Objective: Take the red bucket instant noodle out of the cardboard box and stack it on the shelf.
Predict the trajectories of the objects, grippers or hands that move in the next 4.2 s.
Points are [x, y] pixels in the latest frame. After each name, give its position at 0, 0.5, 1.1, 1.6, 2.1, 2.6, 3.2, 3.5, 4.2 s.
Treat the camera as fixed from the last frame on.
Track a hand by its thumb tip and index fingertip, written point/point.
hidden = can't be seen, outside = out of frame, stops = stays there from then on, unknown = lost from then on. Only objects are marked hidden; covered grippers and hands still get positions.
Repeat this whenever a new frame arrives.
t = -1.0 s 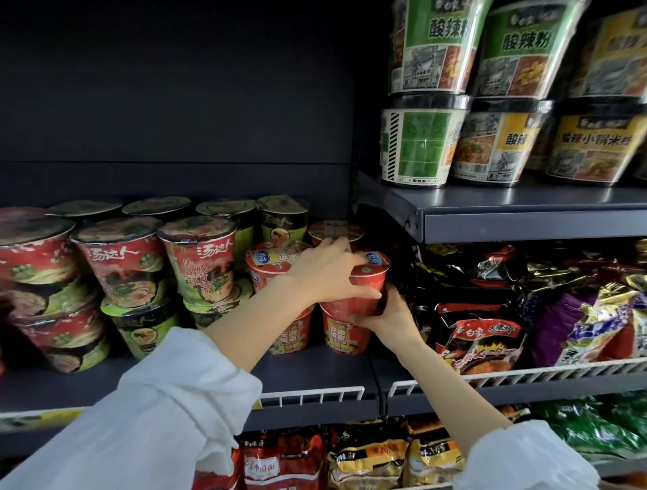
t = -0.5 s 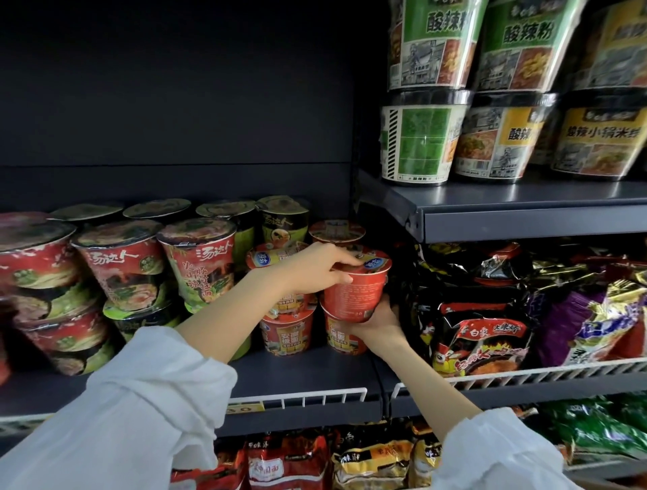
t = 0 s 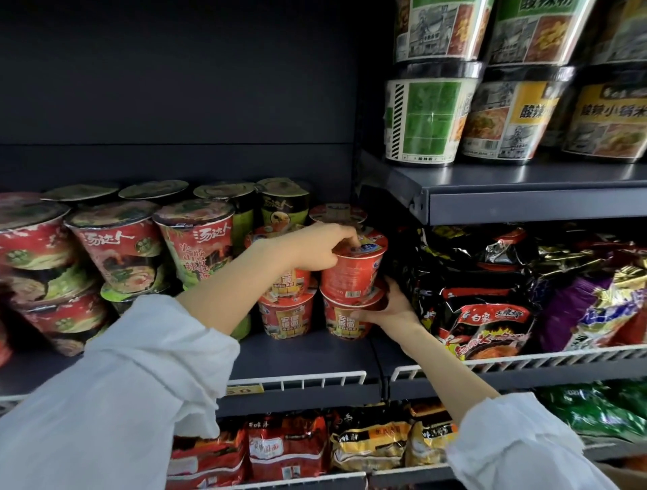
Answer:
left hand: [342, 259]/[361, 242] [343, 258]/[362, 241] [349, 271]/[345, 227] [305, 257]/[315, 227] [343, 260]/[345, 236] [355, 261]/[361, 237] [317, 256]/[317, 222] [315, 254]/[314, 233] [311, 251]/[312, 230]
right hand: [348, 317]/[377, 276] [342, 309]/[364, 279] [340, 307]/[366, 267] [335, 289]/[376, 258] [344, 305]/[376, 263] [348, 307]/[368, 277] [344, 294]/[376, 260] stops

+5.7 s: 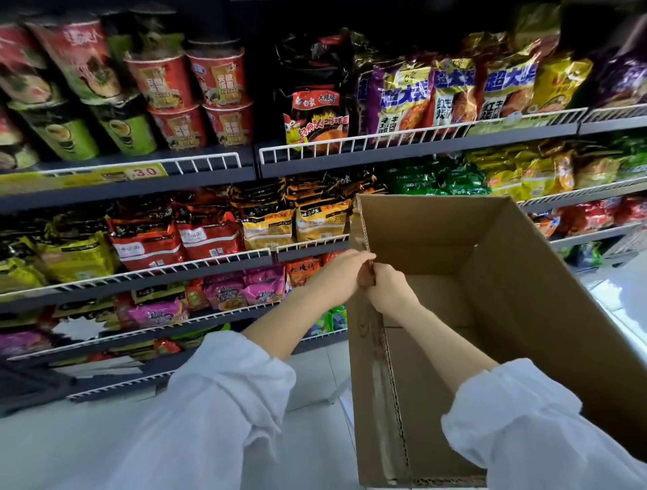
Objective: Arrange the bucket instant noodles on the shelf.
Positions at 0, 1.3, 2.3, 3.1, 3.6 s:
open brown cardboard box: [475, 328] outside outside outside outside
left hand: [346, 272]/[374, 251] outside outside outside outside
right hand: [372, 284]/[366, 282] outside outside outside outside

